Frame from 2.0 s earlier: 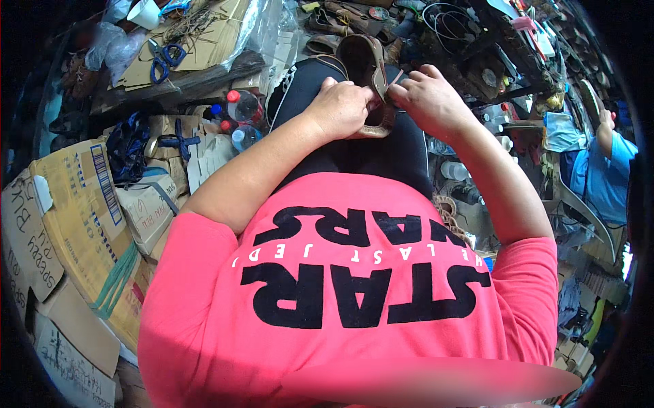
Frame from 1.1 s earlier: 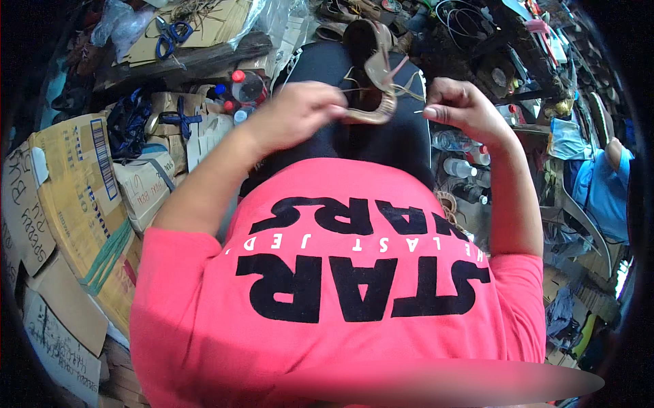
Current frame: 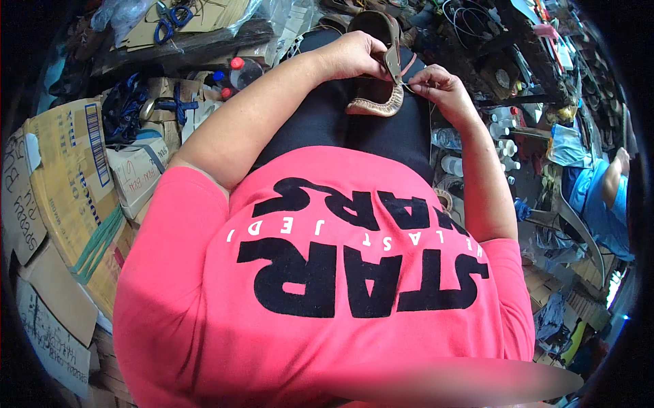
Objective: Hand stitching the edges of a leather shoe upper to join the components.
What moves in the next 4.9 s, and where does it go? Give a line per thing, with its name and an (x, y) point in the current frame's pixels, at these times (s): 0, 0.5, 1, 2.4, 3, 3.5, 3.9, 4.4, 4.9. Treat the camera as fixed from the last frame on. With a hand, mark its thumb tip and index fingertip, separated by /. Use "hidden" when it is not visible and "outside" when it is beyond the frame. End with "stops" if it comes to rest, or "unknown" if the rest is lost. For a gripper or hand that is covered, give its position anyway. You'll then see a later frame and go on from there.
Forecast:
brown leather shoe upper: (379, 65) (379, 62) (380, 61) (389, 60) (386, 64) (391, 66) (393, 66) (380, 69) (379, 65)
tan stitching thread: (411, 90) (409, 83) (410, 81) hidden hidden hidden hidden hidden (414, 106)
steel sewing needle: (405, 84) (407, 81) (409, 79) hidden (411, 85) (419, 87) (415, 87) hidden hidden
left hand: (390, 81)/(395, 70) (392, 75)/(401, 69) (397, 72)/(403, 67) (382, 81)/(395, 82) (401, 77)/(408, 75) (404, 76)/(416, 78) (404, 79)/(419, 79) (382, 86)/(395, 81) (376, 82)/(376, 56)
right hand: (413, 88)/(412, 84) (414, 87)/(413, 81) (416, 85)/(414, 81) (412, 93)/(403, 88) (422, 98)/(415, 88) (424, 99)/(421, 88) (424, 101)/(422, 89) (417, 92)/(409, 89) (420, 101)/(424, 107)

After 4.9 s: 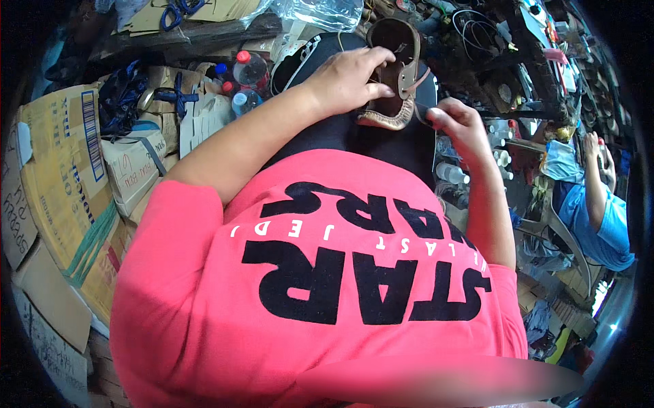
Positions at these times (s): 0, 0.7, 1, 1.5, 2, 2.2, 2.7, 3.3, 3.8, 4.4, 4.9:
tan stitching thread: (421, 115) (356, 52) (349, 72) (422, 119) (414, 116) (423, 114) (371, 82) (297, 54) (303, 54) (310, 49) (317, 56)
steel sewing needle: hidden (320, 19) hidden hidden hidden hidden (377, 80) (394, 87) (401, 93) hidden hidden
steel sewing needle: hidden hidden hidden hidden (415, 113) (447, 122) (410, 101) (419, 102) (417, 101) (410, 99) (410, 99)
left hand: (388, 90)/(390, 64) (328, 8)/(344, 19) (306, 11)/(301, 34) (381, 74)/(378, 41) (393, 98)/(394, 85) (386, 97)/(390, 76) (363, 85)/(378, 74) (373, 79)/(383, 78) (382, 84)/(391, 84) (382, 86)/(388, 83) (393, 92)/(390, 85)
right hand: (429, 112)/(431, 118) (433, 139)/(437, 152) (431, 157)/(438, 168) (468, 117)/(461, 112) (419, 125)/(429, 128) (450, 136)/(449, 140) (424, 115)/(419, 105) (429, 109)/(419, 73) (423, 111)/(417, 74) (420, 110)/(415, 97) (418, 104)/(418, 100)

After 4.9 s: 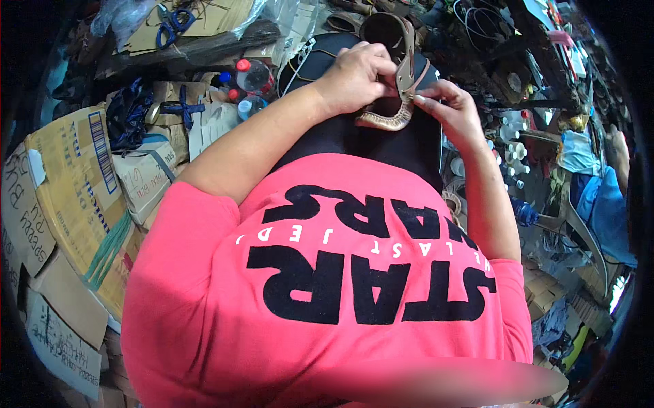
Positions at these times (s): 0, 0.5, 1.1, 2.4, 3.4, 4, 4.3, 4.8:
brown leather shoe upper: (390, 71) (389, 71) (389, 71) (389, 71) (437, 66) (268, 1) (256, 29) (308, 56)
tan stitching thread: (312, 59) (371, 91) (369, 85) (335, 98) hidden (467, 26) (465, 31) (437, 81)
steel sewing needle: (411, 95) (361, 89) hidden hidden hidden hidden hidden hidden
left hand: (391, 89)/(388, 82) (341, 84)/(346, 86) (350, 98)/(349, 79) (285, 106)/(298, 66) (441, 49)/(473, 13) outside outside (293, 25)/(294, 17)
right hand: (419, 100)/(419, 95) (440, 106)/(442, 104) (438, 98)/(433, 96) (435, 104)/(433, 110) (444, 63)/(457, 51) (533, 165)/(526, 157) (581, 204)/(578, 197) (603, 136)/(598, 112)

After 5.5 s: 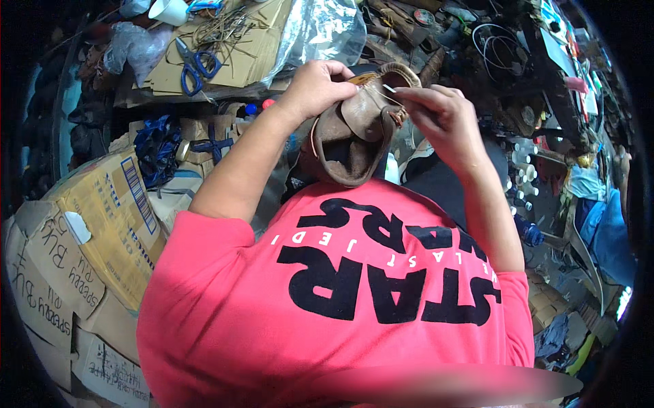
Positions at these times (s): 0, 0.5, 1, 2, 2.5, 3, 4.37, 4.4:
brown leather shoe upper: (361, 124) (354, 128) (354, 128) (355, 121) (355, 122) (350, 124) stops
tan stitching thread: (380, 99) hidden hidden hidden hidden (433, 133) hidden hidden
left hand: (353, 89)/(350, 84) (353, 91)/(350, 88) (356, 90)/(352, 87) (352, 82)/(353, 85) (354, 85)/(356, 87) (364, 97)/(355, 90) stops
right hand: (410, 110)/(402, 95) (387, 102)/(382, 97) (388, 104)/(384, 99) (389, 101)/(382, 92) (393, 103)/(385, 94) (472, 104)/(477, 103) (502, 118)/(500, 115) (499, 115)/(496, 111)

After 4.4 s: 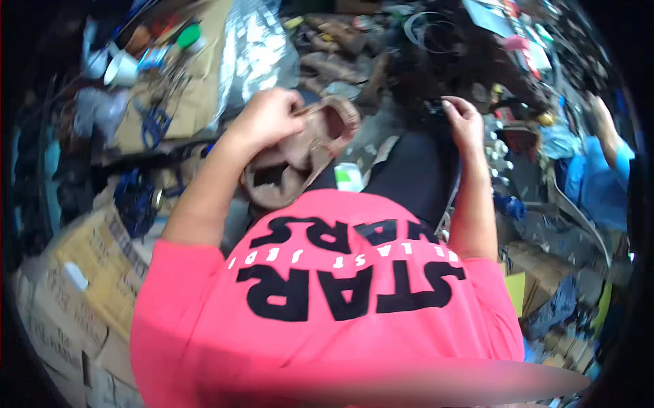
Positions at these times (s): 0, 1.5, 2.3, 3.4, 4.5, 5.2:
brown leather shoe upper: (298, 151) (296, 152) (293, 158) (282, 160) (285, 158) (291, 146)
dark-handled awl: hidden hidden hidden (192, 26) (328, 72) (330, 114)
left hand: (299, 122)/(298, 110) (304, 120)/(302, 121) (307, 122)/(307, 116) (175, 31)/(177, 26) (288, 115)/(286, 88) (303, 116)/(302, 120)
right hand: (443, 101)/(441, 98) (329, 116)/(335, 110) (323, 128)/(333, 117) (339, 113)/(329, 104) (338, 87)/(327, 62) (335, 120)/(338, 110)

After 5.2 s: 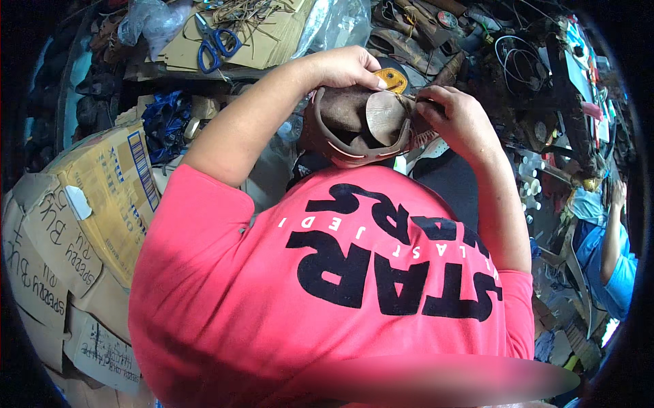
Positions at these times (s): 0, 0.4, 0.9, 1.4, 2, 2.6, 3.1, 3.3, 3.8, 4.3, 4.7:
brown leather shoe upper: (368, 117) (368, 119) (361, 120) (358, 118) (357, 120) (355, 123) (352, 125) (353, 124) (368, 128) stops
dark-handled awl: (417, 99) (415, 101) (410, 99) (406, 101) (401, 99) (401, 104) (397, 108) (400, 109) (461, 117) (436, 106) (449, 99)
left hand: (385, 90)/(380, 93) (385, 93)/(383, 94) (385, 95)/(379, 93) (378, 102)/(382, 96) (379, 103)/(385, 94) (375, 107)/(383, 91) (379, 110)/(384, 100) (378, 107)/(385, 100) (379, 107)/(383, 98) (382, 111)/(383, 100) (384, 110)/(385, 100)
right hand: (422, 108)/(425, 98) (421, 109)/(423, 101) (415, 110)/(414, 102) (411, 106)/(409, 107) (401, 103)/(399, 112) (396, 109)/(405, 110) (380, 117)/(402, 118) (382, 117)/(397, 113) (449, 126)/(455, 116) (407, 110)/(411, 108) (422, 100)/(423, 105)

